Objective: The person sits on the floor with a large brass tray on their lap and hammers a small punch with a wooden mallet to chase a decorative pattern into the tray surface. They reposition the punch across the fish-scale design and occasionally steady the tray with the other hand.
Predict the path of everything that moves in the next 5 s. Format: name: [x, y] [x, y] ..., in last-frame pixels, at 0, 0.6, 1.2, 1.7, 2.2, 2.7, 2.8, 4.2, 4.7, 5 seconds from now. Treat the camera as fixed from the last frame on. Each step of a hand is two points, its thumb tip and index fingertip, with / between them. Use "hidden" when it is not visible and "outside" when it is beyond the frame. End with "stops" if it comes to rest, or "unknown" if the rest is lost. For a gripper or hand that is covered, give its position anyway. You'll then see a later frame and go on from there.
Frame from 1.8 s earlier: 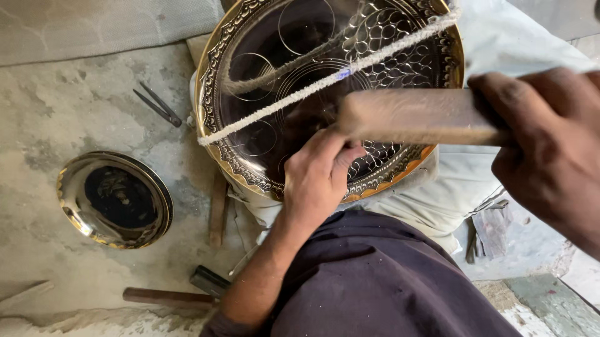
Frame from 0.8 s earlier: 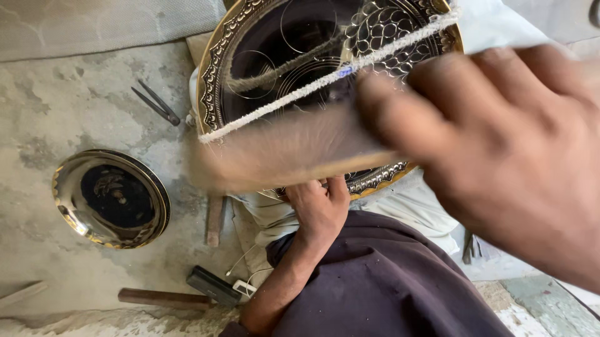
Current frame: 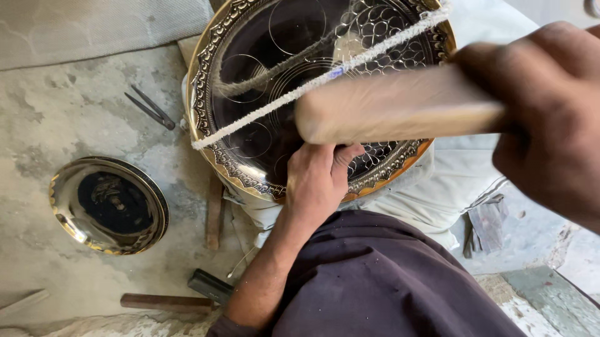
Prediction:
flat wooden mallet: [455, 101] [514, 120] [447, 103] [389, 149] [374, 131] [372, 125] [416, 107] [472, 133] [465, 134] [464, 136]
small chasing punch: hidden [322, 130] hidden hidden hidden hidden hidden [205, 223] [235, 200] [253, 187]
left hand: [361, 144]/[350, 133] [343, 133]/[328, 128] [342, 145]/[334, 134] [332, 160]/[325, 147] [326, 161]/[321, 155] [331, 157]/[327, 161] [341, 152]/[330, 144] [226, 221]/[204, 210] [247, 202]/[227, 185] [257, 189]/[245, 170]
right hand: [507, 111]/[472, 64] [550, 130]/[532, 84] [495, 111]/[453, 52] [402, 154]/[377, 94] [410, 135]/[356, 76] [414, 121]/[371, 63] [439, 108]/[393, 54] [446, 146]/[475, 124] [441, 144]/[467, 124] [441, 148]/[467, 126]

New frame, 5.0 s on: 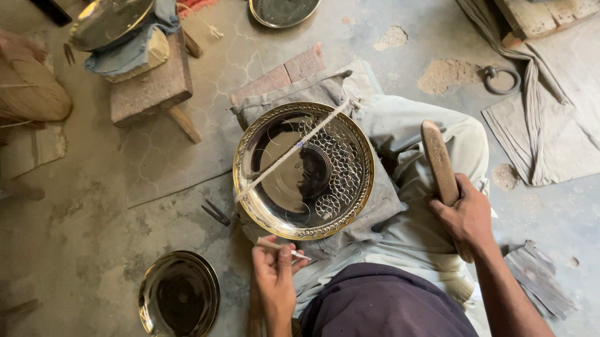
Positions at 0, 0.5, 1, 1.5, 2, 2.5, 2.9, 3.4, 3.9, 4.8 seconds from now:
flat wooden mallet: [446, 187] [457, 190] [388, 133] [422, 165] [446, 214] [461, 238] [449, 230] [472, 244] [439, 209] [420, 178]
small chasing punch: [282, 249] [318, 195] [324, 203] [342, 193] [355, 200] [368, 208] [368, 204] [373, 212] [353, 201] [345, 197]
left hand: [284, 249]/[276, 237] [333, 201]/[324, 197] [340, 204]/[329, 206] [352, 203]/[346, 193] [360, 212]/[362, 194] [357, 220]/[366, 205] [360, 214]/[368, 198] [354, 213]/[375, 207] [349, 207]/[348, 196] [352, 203]/[346, 194]
right hand: [431, 200]/[447, 180] [439, 205]/[452, 183] [396, 153]/[384, 114] [438, 171]/[425, 158] [466, 230]/[458, 197] [457, 254]/[463, 222] [455, 241]/[453, 210] [460, 248]/[467, 223] [450, 216]/[438, 189] [434, 177]/[422, 160]

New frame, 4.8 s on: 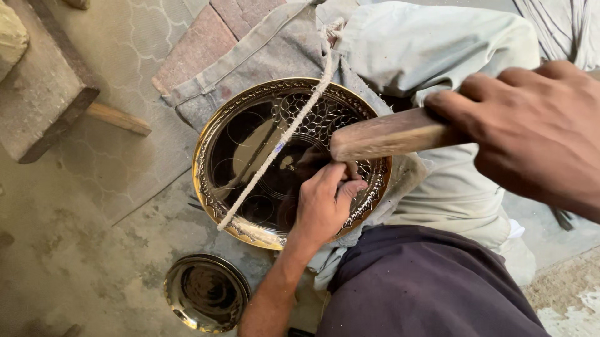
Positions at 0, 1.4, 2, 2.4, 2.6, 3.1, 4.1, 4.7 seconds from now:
flat wooden mallet: [445, 126] [523, 191] [487, 158] [493, 140] [464, 115] [394, 108] [527, 167] [480, 135]
small chasing punch: [352, 171] [398, 186] [375, 173] [326, 171] [332, 181] [335, 175] [396, 180] [368, 167]
left hand: [364, 179]/[353, 167] [375, 193]/[398, 178] [359, 185]/[372, 168] [346, 179]/[335, 174] [349, 178]/[338, 181] [354, 179]/[341, 179] [378, 190]/[398, 172] [360, 183]/[365, 165]
right hand: [467, 124]/[445, 100] [487, 205]/[485, 172] [479, 177]/[477, 135] [497, 149]/[481, 114] [488, 111]/[458, 88] [426, 114]/[391, 91] [482, 197]/[498, 160] [474, 154]/[475, 114]

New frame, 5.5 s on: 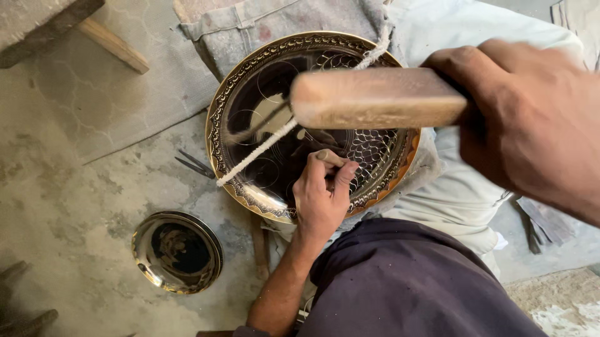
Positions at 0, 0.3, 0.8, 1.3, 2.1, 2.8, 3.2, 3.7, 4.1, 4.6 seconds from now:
flat wooden mallet: [445, 98] [473, 125] [498, 177] [486, 157] [437, 105] [499, 166] [465, 133] [454, 87] [425, 93] [507, 113]
small chasing punch: [334, 159] [357, 157] [396, 155] [353, 149] [336, 155] [400, 160] [341, 150] [322, 163] [336, 158] [377, 134]
left hand: [355, 162]/[341, 162] [369, 162]/[359, 149] [381, 173]/[384, 155] [354, 154]/[353, 142] [355, 162]/[343, 152] [374, 165]/[393, 151] [356, 154]/[344, 137] [342, 157]/[326, 157] [350, 151]/[333, 136] [374, 152]/[376, 128]
right hand: [472, 110]/[442, 63] [501, 130]/[482, 91] [492, 192]/[500, 161] [501, 172]/[493, 136] [461, 116]/[434, 78] [488, 173]/[511, 148] [497, 148]/[474, 105] [481, 85]/[438, 59] [469, 91]/[410, 48] [506, 116]/[505, 88]

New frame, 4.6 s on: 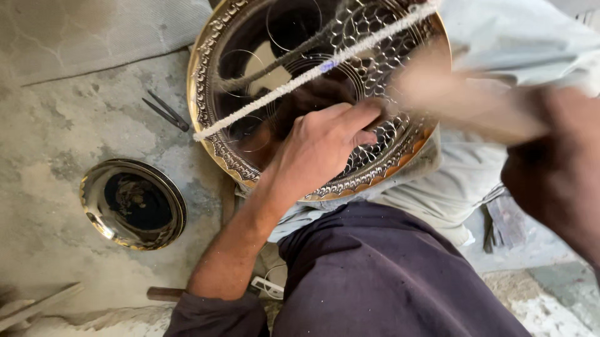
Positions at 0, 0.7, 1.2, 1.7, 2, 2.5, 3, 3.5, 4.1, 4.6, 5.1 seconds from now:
flat wooden mallet: [520, 117] [547, 158] [519, 78] [476, 69] [405, 81] [487, 85] [566, 106] [453, 85] [413, 100] [357, 105] [512, 76]
small chasing punch: [382, 114] [409, 125] [352, 118] [305, 140] [305, 143] [342, 127] [383, 110] [341, 125] [317, 144] [331, 128] [347, 109]
left hand: [373, 134]/[382, 108] [375, 127]/[402, 116] [359, 130]/[355, 109] [328, 134]/[313, 135] [330, 138]/[316, 138] [354, 127]/[337, 107] [364, 121]/[376, 105] [346, 125]/[340, 116] [336, 142]/[322, 142] [335, 140]/[323, 150] [351, 125]/[343, 103]
right hand: [518, 121]/[526, 90] [497, 162]/[536, 127] [503, 103]/[480, 54] [504, 64]/[489, 39] [440, 99]/[390, 43] [515, 94]/[488, 55] [529, 130]/[548, 85] [490, 105]/[469, 63] [433, 89]/[417, 53] [398, 114]/[358, 60] [554, 91]/[524, 56]

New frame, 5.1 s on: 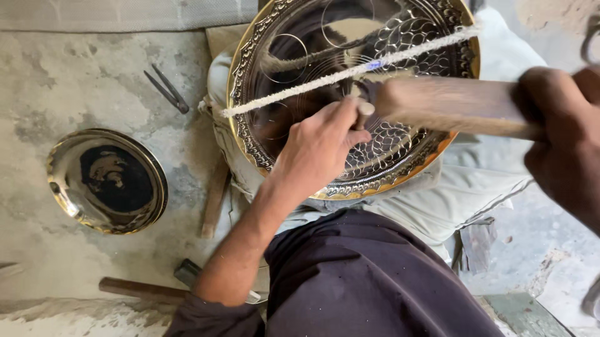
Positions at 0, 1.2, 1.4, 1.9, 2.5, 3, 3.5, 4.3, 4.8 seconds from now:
flat wooden mallet: [511, 110] [448, 86] [379, 115] [504, 101] [467, 97] [453, 147] [553, 75] [457, 206] [491, 181]
small chasing punch: [363, 115] [311, 152] [323, 142] [353, 116] [324, 132] [301, 144] [345, 120] [411, 150] [394, 125]
left hand: [364, 131]/[361, 109] [333, 143]/[318, 146] [336, 150]/[325, 159] [356, 134]/[352, 107] [347, 134]/[344, 120] [326, 149]/[317, 138] [366, 128]/[349, 123] [382, 140]/[407, 142] [377, 135]/[396, 114]
right hand: [544, 129]/[525, 94] [456, 41]/[437, 5] [417, 114]/[372, 60] [530, 118]/[514, 89] [485, 110]/[475, 54] [492, 151]/[462, 114] [511, 110]/[531, 48] [448, 214]/[468, 192] [477, 192]/[500, 168]

